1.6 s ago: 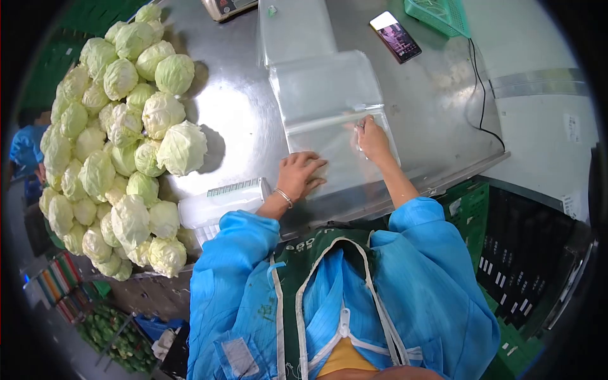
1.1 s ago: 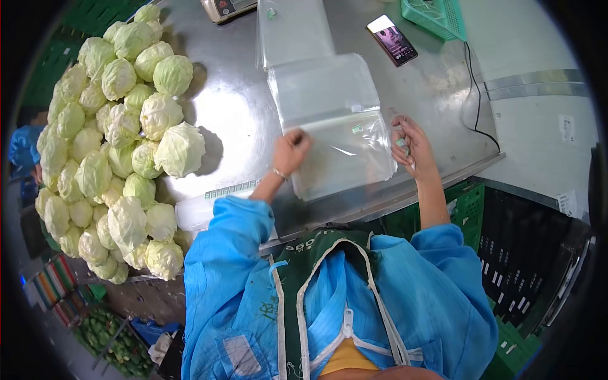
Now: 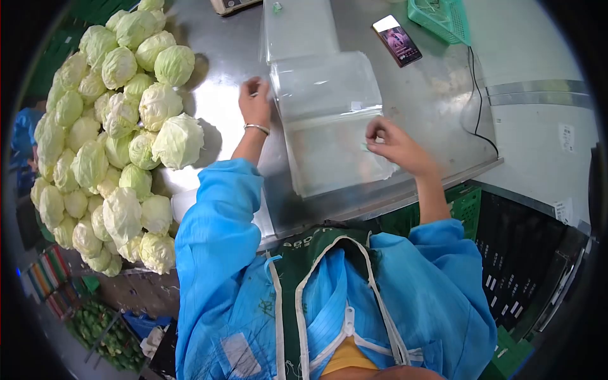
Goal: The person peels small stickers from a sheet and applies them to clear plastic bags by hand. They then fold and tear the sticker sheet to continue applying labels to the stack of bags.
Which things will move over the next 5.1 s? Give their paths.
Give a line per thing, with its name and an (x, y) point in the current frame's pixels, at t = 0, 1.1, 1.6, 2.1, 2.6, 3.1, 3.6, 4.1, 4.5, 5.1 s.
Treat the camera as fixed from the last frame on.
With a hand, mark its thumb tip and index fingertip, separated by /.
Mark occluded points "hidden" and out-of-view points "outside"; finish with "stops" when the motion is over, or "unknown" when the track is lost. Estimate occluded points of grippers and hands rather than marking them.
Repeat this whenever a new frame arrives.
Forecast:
white sheet of green stickers: (192, 204) (192, 204) (192, 204) (221, 219) (247, 208) (252, 216) (252, 218) (256, 212) (265, 208) (261, 217)
clear plastic bag: (338, 154) (338, 154) (327, 88) stops
left hand: (264, 82)/(261, 80) (314, 177)/(315, 164) (279, 75)/(278, 78) (178, 198)/(177, 196) (234, 200)/(226, 182) (247, 198)/(240, 191) (247, 197)/(244, 189) (242, 193)/(240, 191) (245, 194)/(243, 194) (260, 193)/(255, 191)
right hand: (373, 148)/(373, 139) (353, 126)/(352, 115) (406, 121)/(406, 121) (255, 180)/(259, 191) (293, 191)/(288, 187) (285, 187)/(272, 160) (283, 180)/(286, 168) (302, 166)/(304, 156) (304, 157)/(310, 160) (260, 179)/(269, 167)

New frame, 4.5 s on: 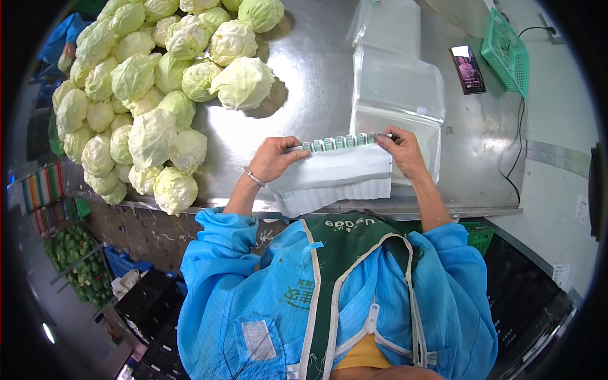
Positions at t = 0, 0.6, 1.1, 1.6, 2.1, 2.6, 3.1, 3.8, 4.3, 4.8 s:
white sheet of green stickers: (336, 171) (332, 177) (330, 179) (329, 181) (321, 182) (283, 159) (276, 137) stops
clear plastic bag: (399, 142) (399, 142) (399, 142) (399, 142) (399, 142) (399, 142) (396, 149) (408, 85) (408, 85) hidden
clear plastic bag: hidden hidden hidden hidden hidden hidden hidden (394, 149) (397, 148) (410, 88)
left hand: (306, 155)/(301, 154) (323, 158)/(317, 155) (326, 162)/(319, 156) (325, 162)/(319, 156) (323, 151)/(322, 156) (276, 133)/(273, 121) (363, 166)/(369, 155) (356, 66)/(350, 62) (376, 141)/(373, 137) (383, 75)/(379, 81)
right hand: (377, 139)/(380, 144) (331, 144)/(339, 137) (338, 164)/(346, 148) (336, 166)/(345, 152) (337, 162)/(343, 159) (420, 132)/(418, 137) (436, 131)/(438, 138) (428, 137)/(425, 140) (455, 132)/(454, 131) (427, 133)/(427, 129)

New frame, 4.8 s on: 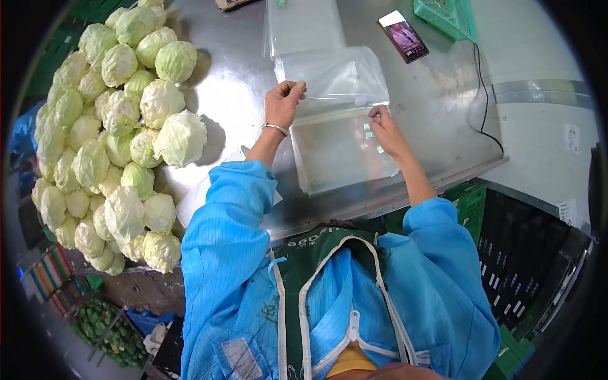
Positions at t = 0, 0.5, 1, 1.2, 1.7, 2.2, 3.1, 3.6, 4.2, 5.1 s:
white sheet of green stickers: (201, 192) (201, 192) (201, 192) (201, 192) (201, 192) (201, 192) (201, 192) (198, 214) (221, 224) (256, 220)
clear plastic bag: hidden hidden hidden hidden hidden hidden (346, 141) (331, 80) stops
left hand: (302, 83)/(302, 90) (319, 163)/(318, 155) (321, 167)/(318, 160) (321, 158)/(316, 152) (326, 155)/(328, 142) (320, 167)/(319, 160) (314, 128)/(312, 129) (207, 159)/(201, 150) (234, 194)/(221, 169) (274, 183)/(272, 178)
right hand: (372, 123)/(371, 117) (387, 105)/(392, 104) (407, 124)/(409, 125) (411, 131)/(411, 132) (363, 119)/(365, 113) (411, 117)/(414, 118) (402, 105)/(405, 102) (303, 158)/(303, 166) (284, 196)/(279, 189) (300, 174)/(300, 170)

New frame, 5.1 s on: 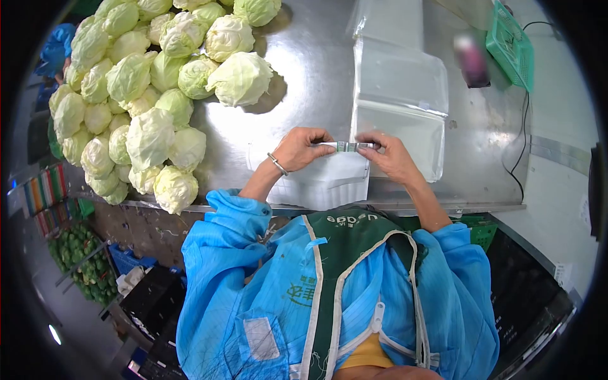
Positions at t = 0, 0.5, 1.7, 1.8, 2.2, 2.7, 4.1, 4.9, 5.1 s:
white sheet of green stickers: (318, 177) (315, 175) (288, 142) stops
clear plastic bag: (403, 139) (403, 139) (398, 144) (397, 144) (406, 84) (404, 78) hidden hidden hidden
clear plastic bag: hidden hidden hidden hidden hidden hidden (397, 146) (403, 77) (403, 77)
left hand: (332, 151)/(330, 146) (336, 143)/(333, 143) (377, 147)/(373, 143) (377, 150)/(373, 145) (374, 64)/(372, 63) (372, 151)/(372, 144) (367, 157)/(373, 147) (336, 69)/(333, 66) (284, 115)/(279, 103)
right hand: (362, 150)/(361, 146) (356, 148)/(351, 145) (434, 131)/(434, 129) (422, 125)/(425, 126) (476, 132)/(472, 129) (439, 122)/(446, 121) (440, 123)/(443, 120) (429, 146)/(425, 143) (416, 111)/(413, 106)

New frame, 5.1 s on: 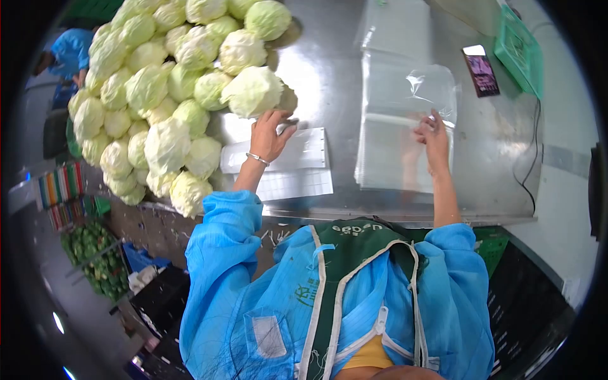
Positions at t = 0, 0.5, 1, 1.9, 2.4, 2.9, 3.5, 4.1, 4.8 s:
white sheet of green stickers: (289, 163) (268, 165) (293, 177) (333, 182) (362, 175) (355, 228) (328, 195) (331, 199) (331, 193)
left hand: (293, 128)/(289, 117) (244, 159)/(231, 150) (220, 174)/(238, 172) (286, 215)/(259, 196) (308, 204)/(299, 185) (298, 184)/(294, 181) (311, 172)/(307, 168) (303, 161)/(303, 162) (299, 166)/(298, 160)
right hand: (422, 123)/(419, 118) (310, 141)/(316, 148) (365, 178)/(355, 168) (397, 166)/(392, 163) (432, 160)/(434, 141) (430, 198)/(432, 188) (329, 179)/(340, 171) (337, 181)/(350, 171) (354, 181)/(364, 171)

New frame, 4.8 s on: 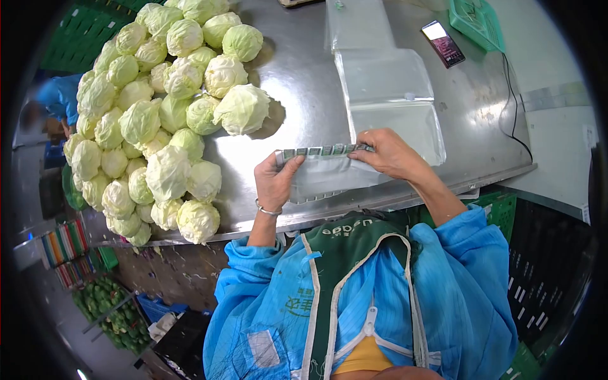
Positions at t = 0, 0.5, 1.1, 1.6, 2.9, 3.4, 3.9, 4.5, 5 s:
white sheet of green stickers: (336, 173) (338, 174) (344, 175) (344, 169) (307, 167) (307, 167) (307, 167) (307, 167) (317, 166)
small green sticker: hidden hidden hidden (410, 140) (363, 135) (369, 142) (411, 113) stops
left hand: (300, 158)/(298, 153) (285, 156)/(283, 150) (279, 156)/(277, 150) (282, 158)/(280, 152) (359, 131)/(361, 135) (370, 148)/(365, 147) (369, 152)/(367, 141) (366, 154)/(367, 141) (344, 160)/(342, 139)
right hand: (354, 159)/(361, 149) (372, 157)/(378, 143) (402, 162)/(400, 144) (394, 156)/(404, 126) (372, 146)/(379, 131) (376, 142)/(377, 141) (416, 120)/(412, 119) (419, 125)/(428, 111) (422, 155)/(425, 138)

